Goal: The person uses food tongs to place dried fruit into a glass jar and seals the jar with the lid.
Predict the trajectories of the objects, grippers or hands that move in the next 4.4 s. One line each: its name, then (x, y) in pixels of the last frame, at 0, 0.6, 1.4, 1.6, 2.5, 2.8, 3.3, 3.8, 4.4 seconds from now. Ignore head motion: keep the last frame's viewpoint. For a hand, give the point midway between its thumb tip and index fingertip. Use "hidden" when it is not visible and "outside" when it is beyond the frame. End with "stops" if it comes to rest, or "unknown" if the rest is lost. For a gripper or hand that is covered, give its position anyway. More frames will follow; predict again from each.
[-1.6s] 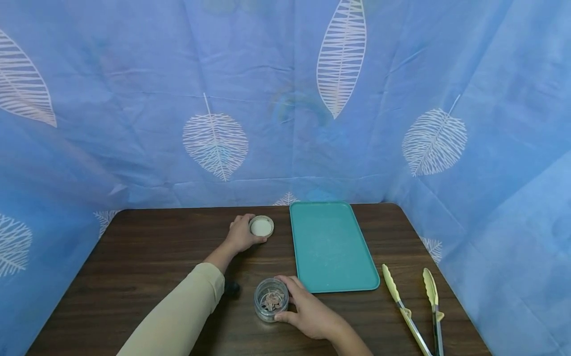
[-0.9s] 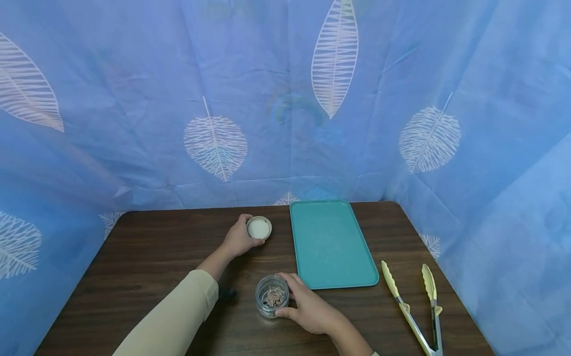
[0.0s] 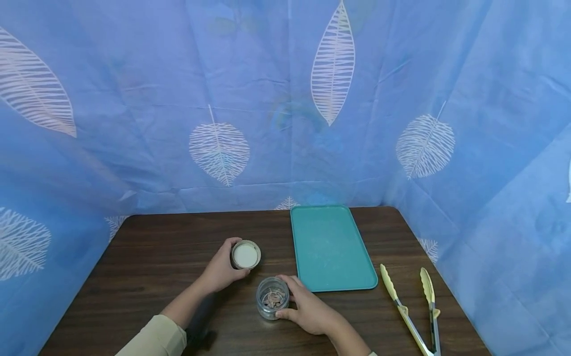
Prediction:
cream jar lid: (245, 255) (241, 273) (241, 289) (241, 291) (250, 294) (258, 292) (265, 291) (265, 293) (266, 301)
glass jar of dried fruit: (272, 298) (272, 298) (273, 299) (273, 299) (277, 297) (282, 296) (282, 297) (282, 298) (283, 304)
left hand: (252, 255) (248, 275) (251, 290) (252, 289) (259, 290) (266, 283) (275, 285) (275, 289) (275, 297)

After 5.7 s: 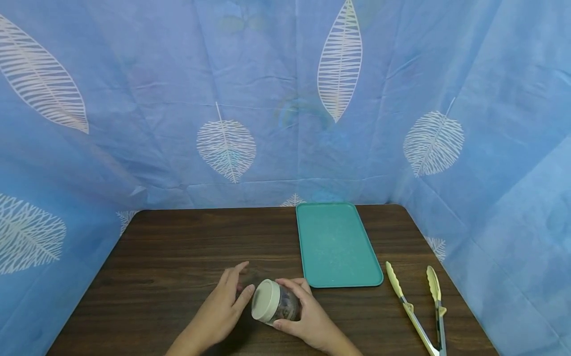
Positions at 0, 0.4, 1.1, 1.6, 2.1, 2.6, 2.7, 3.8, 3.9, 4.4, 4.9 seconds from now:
cream jar lid: (265, 301) (263, 303) (263, 309) (266, 308) (265, 305) (268, 310) (268, 311) (272, 297) (274, 297) (276, 294) hidden
left hand: (260, 278) (271, 296) (278, 309) (281, 308) (281, 301) (285, 311) (285, 311) (279, 300) stops

